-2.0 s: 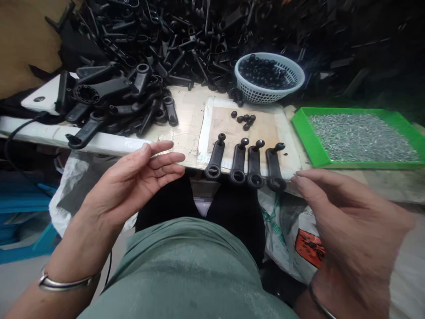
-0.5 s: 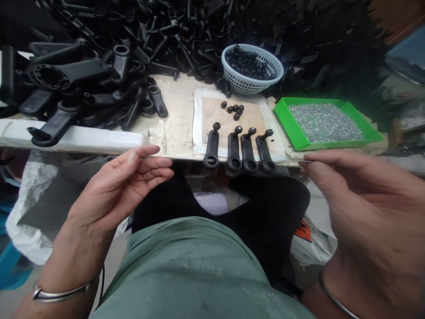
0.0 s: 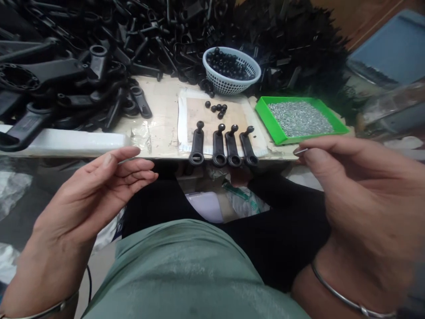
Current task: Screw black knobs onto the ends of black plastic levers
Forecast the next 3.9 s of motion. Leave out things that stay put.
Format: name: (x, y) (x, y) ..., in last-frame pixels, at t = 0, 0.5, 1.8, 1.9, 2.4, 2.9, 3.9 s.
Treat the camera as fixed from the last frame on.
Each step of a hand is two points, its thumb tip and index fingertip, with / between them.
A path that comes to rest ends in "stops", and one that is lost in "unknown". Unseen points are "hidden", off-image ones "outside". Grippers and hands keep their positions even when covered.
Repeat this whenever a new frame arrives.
small silver screw: (301, 152) (321, 160) (237, 128) (232, 120) (197, 118) (196, 121) hidden
right hand: (308, 149)/(307, 137) (332, 158)/(329, 144) (245, 126)/(241, 127) (237, 118)/(234, 119) (204, 115)/(199, 118) (203, 116)/(196, 119) (201, 126)/(199, 128)

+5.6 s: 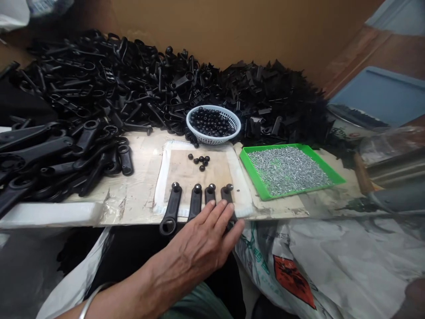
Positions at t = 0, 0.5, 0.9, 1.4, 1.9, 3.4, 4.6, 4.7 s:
grey electric screwdriver: hidden (417, 168) (374, 168) (306, 167) (297, 165) (340, 188) hidden hidden
left hand: (219, 241)/(242, 222) (224, 242)/(242, 225) (226, 246)/(242, 228) (229, 243)/(242, 225) (231, 245)/(243, 225) (230, 223)/(232, 217) (229, 227)/(251, 236) (230, 228)/(250, 236)

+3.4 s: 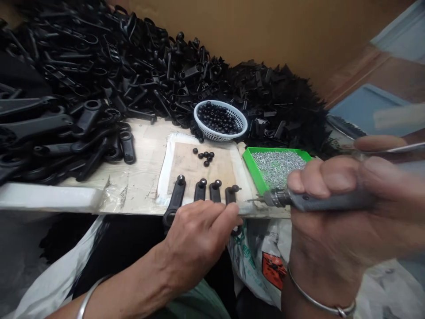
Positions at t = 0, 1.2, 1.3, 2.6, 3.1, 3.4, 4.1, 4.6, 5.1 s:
grey electric screwdriver: (362, 191) hidden hidden (387, 270) (384, 272) (385, 268) (375, 197) (344, 171) (315, 161)
left hand: (239, 218)/(240, 212) (240, 222)/(260, 231) (241, 222)/(260, 232) (244, 232)/(249, 229) (250, 241)/(256, 230) (247, 232)/(252, 224) (237, 239)/(247, 226) (232, 233)/(243, 217) (232, 234)/(242, 218)

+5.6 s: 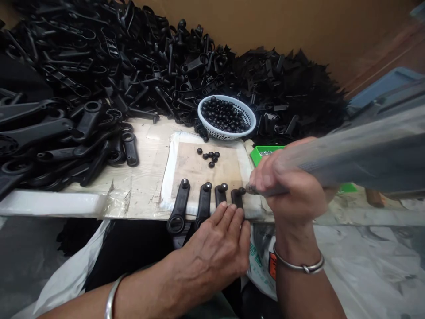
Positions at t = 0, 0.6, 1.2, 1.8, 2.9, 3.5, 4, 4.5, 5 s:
black plastic lever with knob: (236, 199) (232, 210) stops
grey electric screwdriver: (325, 165) (343, 177) (291, 161) (277, 158) (330, 172) (280, 157) (267, 155) (255, 151) (239, 145)
left hand: (237, 241)/(249, 222) (236, 241)/(249, 219) (240, 242)/(247, 220) (242, 242)/(246, 221) (238, 234)/(244, 224) (202, 231)/(213, 221) stops
right hand: (273, 157)/(284, 167) (309, 156)/(362, 109) (257, 150)/(280, 132) (245, 154)/(259, 140) (291, 155)/(324, 124) (236, 151)/(258, 124) (228, 152)/(247, 128) (217, 149)/(230, 151) (202, 152)/(217, 170)

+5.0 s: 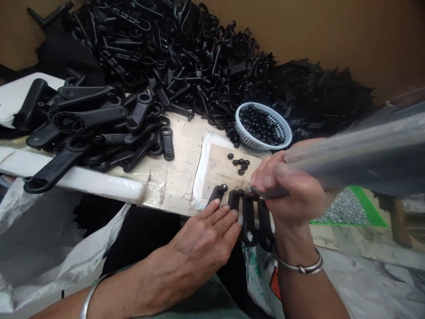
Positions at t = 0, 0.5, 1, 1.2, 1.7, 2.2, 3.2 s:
grey electric screwdriver: (322, 167) (398, 191) (318, 166) (310, 166) (306, 166) (322, 169) (290, 158)
right hand: (270, 164)/(281, 184) (352, 166)/outside (270, 156)/(299, 135) (263, 155)/(290, 138) (260, 157)/(272, 176) (271, 158)/(306, 137) (246, 157)/(268, 138)

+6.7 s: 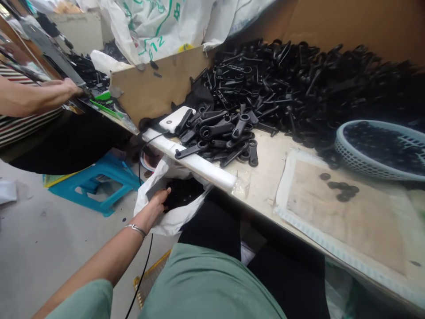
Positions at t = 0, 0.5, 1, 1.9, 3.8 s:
black plastic lever: hidden hidden hidden (303, 195) (337, 236)
black plastic lever: hidden hidden hidden (356, 241) (376, 254)

